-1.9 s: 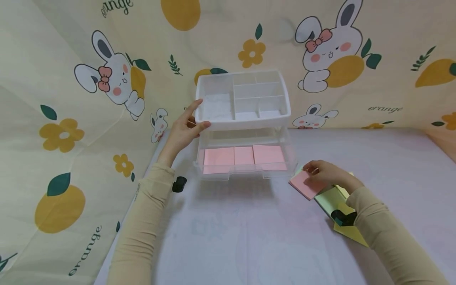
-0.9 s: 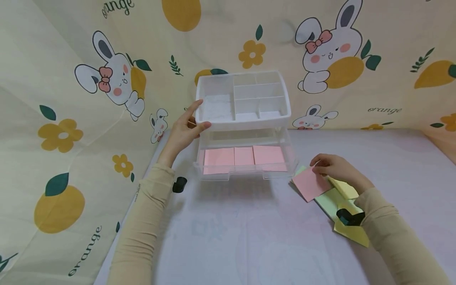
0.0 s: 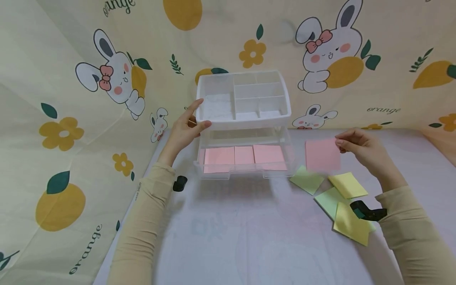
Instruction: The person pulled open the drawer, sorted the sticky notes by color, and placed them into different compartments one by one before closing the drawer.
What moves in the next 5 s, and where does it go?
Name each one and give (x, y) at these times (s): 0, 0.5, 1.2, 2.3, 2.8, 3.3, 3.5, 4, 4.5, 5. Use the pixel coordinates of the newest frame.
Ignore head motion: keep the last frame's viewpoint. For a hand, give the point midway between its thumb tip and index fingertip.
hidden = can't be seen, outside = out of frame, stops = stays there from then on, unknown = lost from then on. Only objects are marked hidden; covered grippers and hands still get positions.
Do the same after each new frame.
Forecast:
pink sticky note pad: (323, 154) (323, 135) (270, 123) (248, 152) stops
right hand: (338, 141) (346, 120) (295, 116) (263, 138) (261, 142) (261, 143) (260, 142) (262, 144) (261, 167) (252, 184)

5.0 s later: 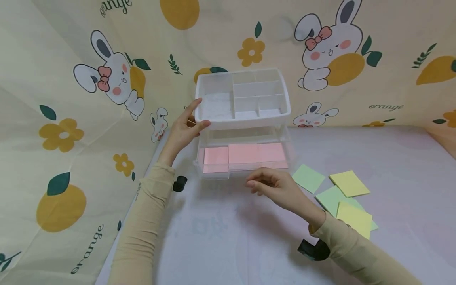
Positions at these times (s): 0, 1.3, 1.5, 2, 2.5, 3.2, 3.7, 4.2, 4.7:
clear plastic drawer: (245, 159) (244, 152) (243, 145) (243, 137) stops
right hand: (251, 184) (245, 163) (245, 155) (243, 143) (243, 139) (245, 156) (248, 155) (247, 153) (246, 158)

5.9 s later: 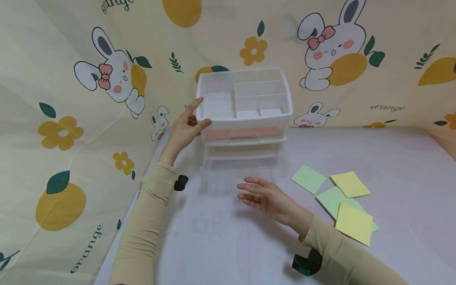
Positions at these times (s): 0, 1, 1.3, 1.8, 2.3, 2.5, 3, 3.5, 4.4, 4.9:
right hand: (249, 182) (251, 187) (263, 178) (302, 152) (314, 155) (314, 161) (315, 170) (318, 178) (322, 178) (323, 168)

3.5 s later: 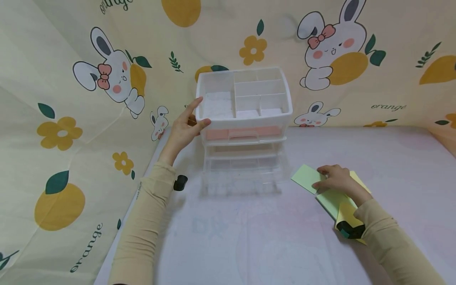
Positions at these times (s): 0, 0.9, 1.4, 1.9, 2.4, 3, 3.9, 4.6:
green sticky note pad: (308, 178) (310, 176) (310, 175) (315, 164) (318, 152) (297, 142) (245, 151) (223, 163)
right hand: (319, 178) (322, 177) (323, 168) (333, 156) (336, 145) (317, 134) (262, 140) (238, 151)

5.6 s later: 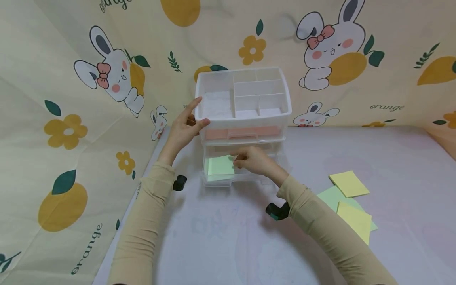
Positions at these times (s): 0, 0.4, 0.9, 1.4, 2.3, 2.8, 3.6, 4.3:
right hand: (235, 159) (234, 159) (236, 156) (249, 149) (302, 147) (324, 160) (335, 188) (336, 196)

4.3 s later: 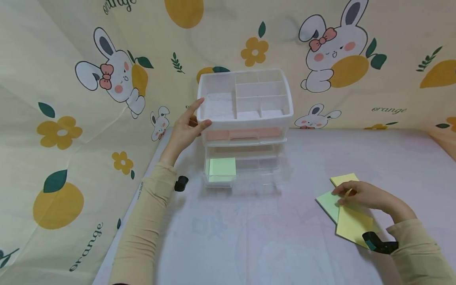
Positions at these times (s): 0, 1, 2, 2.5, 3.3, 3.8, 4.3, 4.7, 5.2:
green sticky note pad: (331, 204) (331, 205) (331, 205) (333, 200) (325, 169) (302, 153) (271, 149) (256, 158) (250, 165)
right hand: (337, 199) (341, 205) (342, 196) (345, 185) (346, 157) (325, 144) (292, 139) (273, 147) (264, 154)

